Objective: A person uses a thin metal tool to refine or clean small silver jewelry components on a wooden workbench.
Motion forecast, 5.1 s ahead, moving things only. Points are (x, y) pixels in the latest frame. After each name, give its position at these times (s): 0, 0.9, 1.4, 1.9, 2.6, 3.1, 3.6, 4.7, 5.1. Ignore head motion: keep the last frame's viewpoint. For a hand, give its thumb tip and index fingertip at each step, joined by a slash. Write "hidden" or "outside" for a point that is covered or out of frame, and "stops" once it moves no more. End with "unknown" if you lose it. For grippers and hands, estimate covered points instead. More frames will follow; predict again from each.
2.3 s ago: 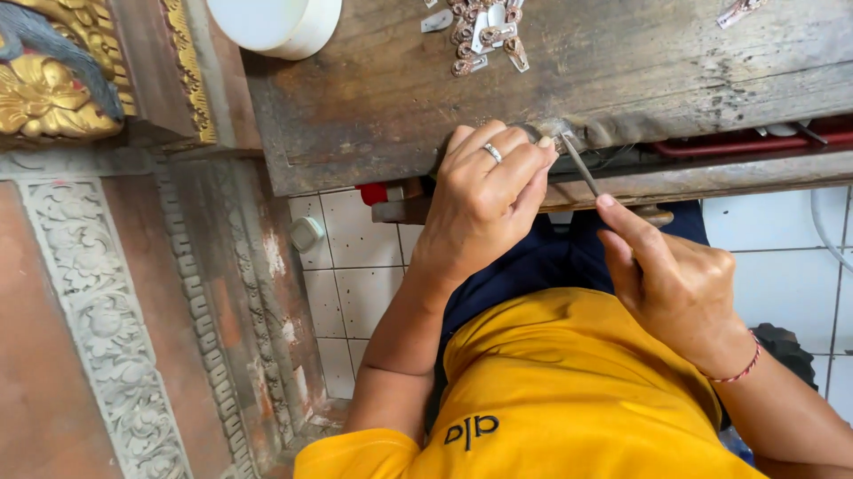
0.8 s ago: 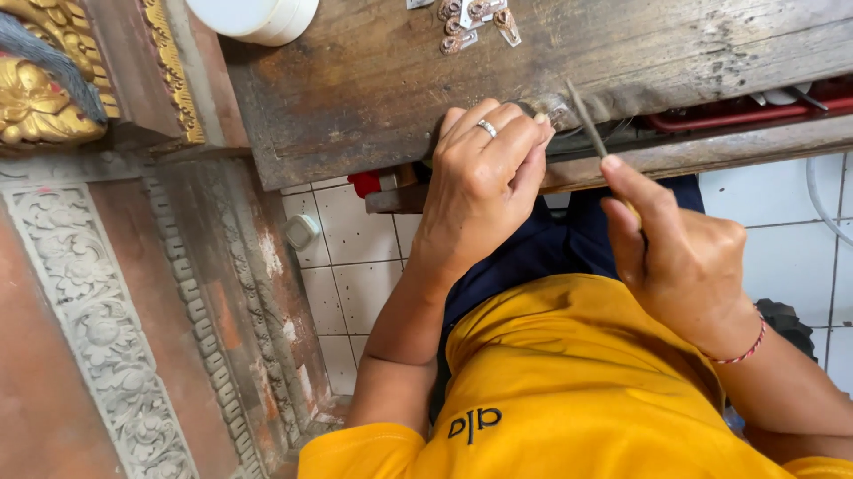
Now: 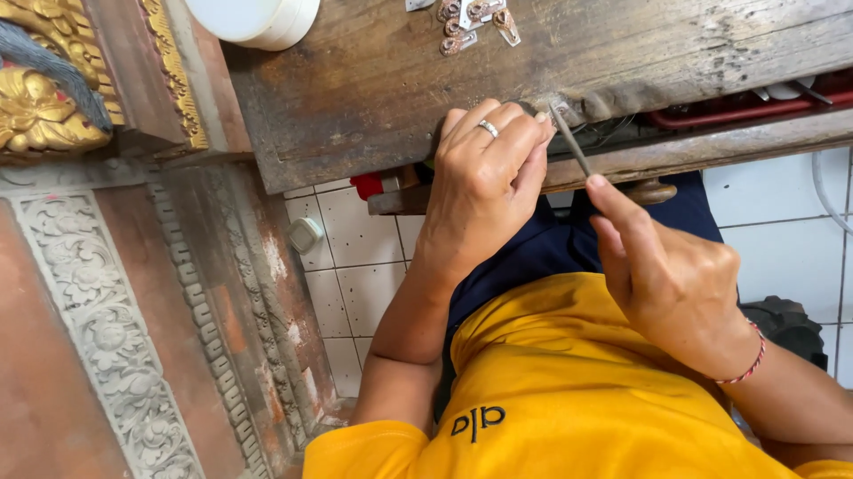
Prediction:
thin metal file with wooden handle: (592, 177) (604, 174) (588, 172) (587, 172) (593, 172) (597, 181) (606, 161) (578, 149) (576, 146)
small silver jewelry component: (549, 114) (562, 111) stops
left hand: (539, 122)/(536, 149) (556, 115)/(540, 148) (553, 110)/(543, 142) (549, 122)/(550, 138) (551, 121)/(548, 148) (554, 118)/(549, 150) (553, 120)/(552, 144) (557, 113)/(546, 154) (556, 115)/(550, 148)
right hand: (607, 222)/(598, 182) (618, 209)/(614, 180) (596, 198)/(591, 174) (596, 204)/(591, 174) (610, 211)/(598, 174) (612, 222)/(603, 185) (621, 205)/(614, 166) (601, 182)/(584, 154) (600, 181)/(581, 151)

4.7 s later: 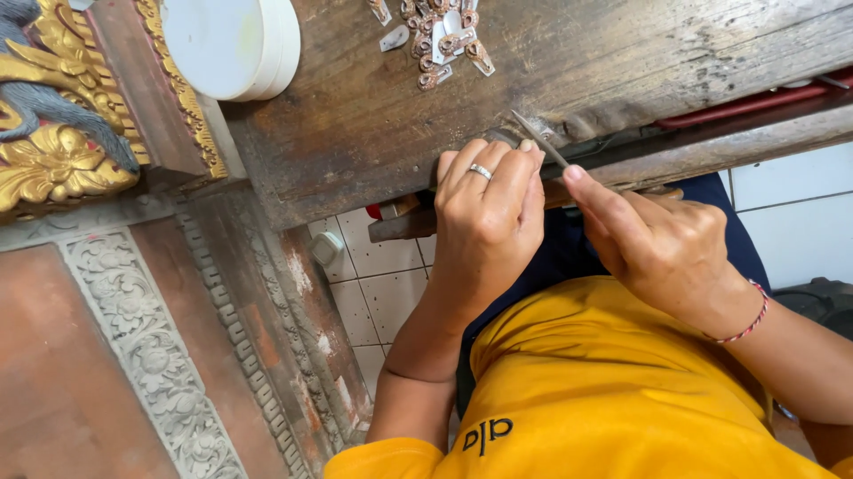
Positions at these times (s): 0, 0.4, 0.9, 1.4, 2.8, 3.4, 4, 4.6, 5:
thin metal file with wooden handle: (568, 168) (565, 165) (605, 144) (580, 189) (580, 140) (574, 143) (588, 151) (594, 198) (593, 191)
right hand: (596, 198)/(574, 173) (594, 197)/(570, 171) (619, 195)/(613, 149) (600, 227)/(582, 194) (594, 183)/(586, 145) (596, 189)/(579, 149) (607, 194)/(594, 157) (615, 239)/(596, 203) (616, 232)/(600, 195)

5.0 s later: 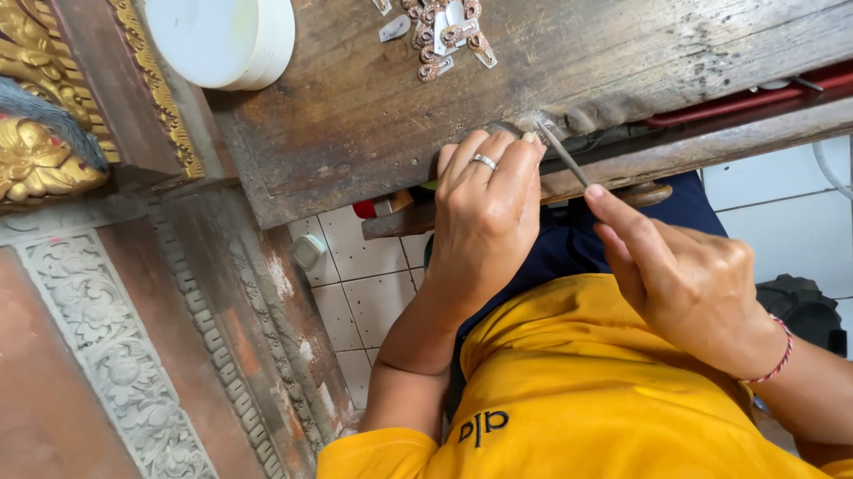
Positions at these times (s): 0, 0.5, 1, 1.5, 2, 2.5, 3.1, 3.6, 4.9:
thin metal file with wooden handle: (589, 188) (587, 190) (617, 167) (618, 208) (598, 207) (609, 230) outside outside (677, 125)
small silver jewelry component: (538, 133) (541, 132) (532, 94) outside hidden hidden hidden hidden hidden
left hand: (534, 144)/(524, 182) (535, 142)/(526, 182) (524, 112)/(520, 121) outside (462, 12)/(459, 5) outside outside unknown
right hand: (611, 228)/(597, 192) (611, 233)/(593, 195) (623, 212)/(630, 171) (626, 243)/(631, 209) (612, 247)/(610, 214) (623, 262)/(624, 234) outside outside (646, 163)/(650, 109)

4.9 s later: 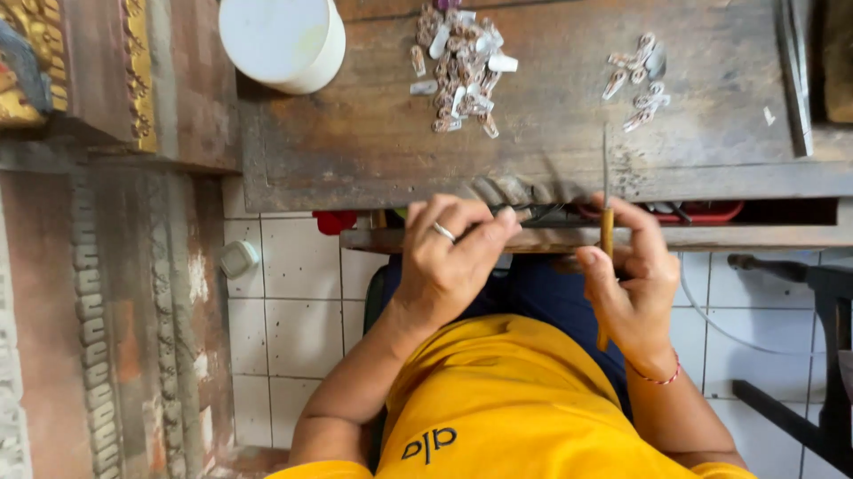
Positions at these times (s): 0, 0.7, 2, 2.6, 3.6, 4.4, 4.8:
thin metal file with wooden handle: (606, 229) (540, 234) (521, 207) (557, 257) (544, 257) (521, 219) (523, 217)
small silver jewelry component: (520, 214) (509, 204) (501, 198) (505, 204) (512, 201) (505, 204) (510, 208)
left hand: (516, 223)/(514, 225) (505, 208)/(499, 200) (497, 202)/(489, 221) (490, 203)/(487, 221) (503, 202)/(492, 219) (497, 204)/(494, 220) (507, 211)/(505, 208)
right hand: (582, 250)/(591, 213) (548, 260)/(542, 231) (532, 248)/(529, 222) (563, 289)/(565, 263) (552, 288)/(550, 262) (532, 249)/(525, 221) (533, 249)/(531, 221)

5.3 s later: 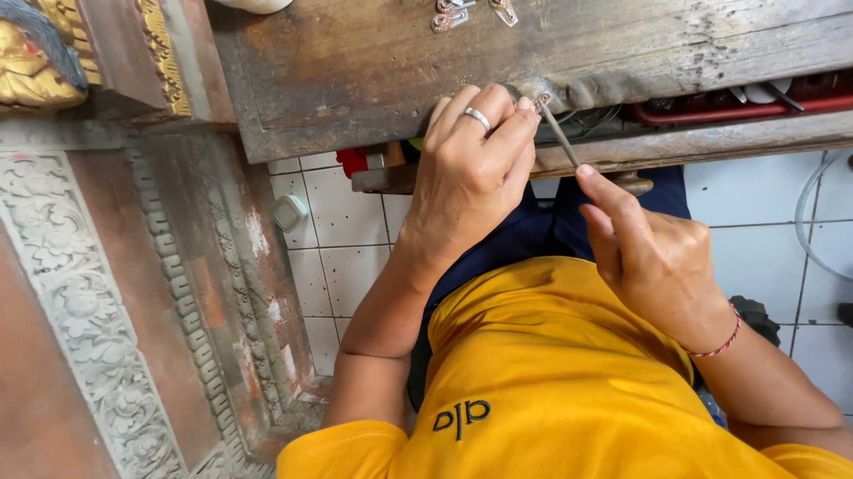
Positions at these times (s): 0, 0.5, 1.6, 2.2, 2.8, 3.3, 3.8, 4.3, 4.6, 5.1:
thin metal file with wooden handle: (580, 169) (585, 134) (591, 172) (567, 159) (570, 164) (564, 159) (576, 130) (582, 148) (562, 136) (542, 125)
right hand: (593, 208)/(586, 173) (595, 184)/(590, 144) (602, 215)/(598, 181) (577, 196)/(572, 164) (585, 195)/(574, 164) (577, 198)/(568, 162) (587, 178)/(582, 136) (592, 190)/(589, 154) (579, 172)/(569, 141) (568, 168)/(549, 133)

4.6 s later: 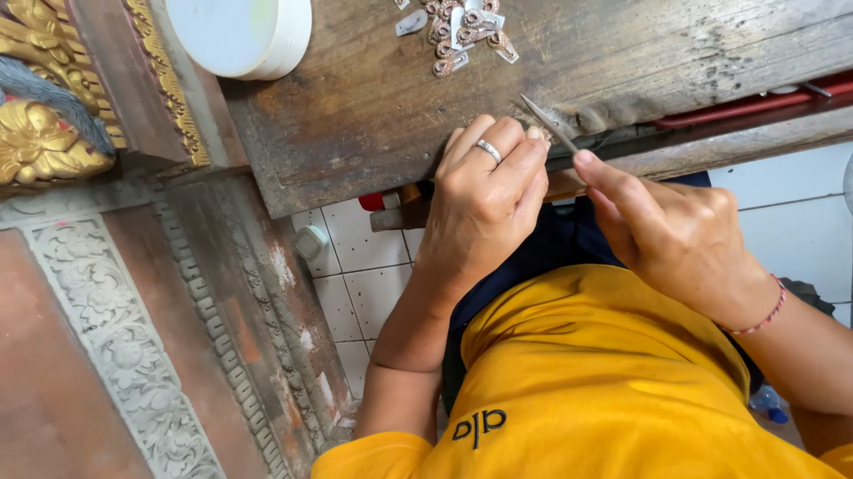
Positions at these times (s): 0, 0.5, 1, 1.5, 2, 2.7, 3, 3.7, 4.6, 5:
thin metal file with wooden handle: (578, 154) (556, 146) (568, 156) (588, 179) (579, 169) (592, 142) (602, 188) (593, 166) (607, 177) (580, 152)
right hand: (601, 188)/(586, 159) (588, 185)/(565, 153) (595, 193)/(574, 161) (607, 206)/(591, 176) (602, 202)/(584, 171) (607, 189)/(601, 145) (622, 227)/(610, 191) (610, 211)/(603, 167) (623, 215)/(615, 180) (600, 197)/(587, 159)

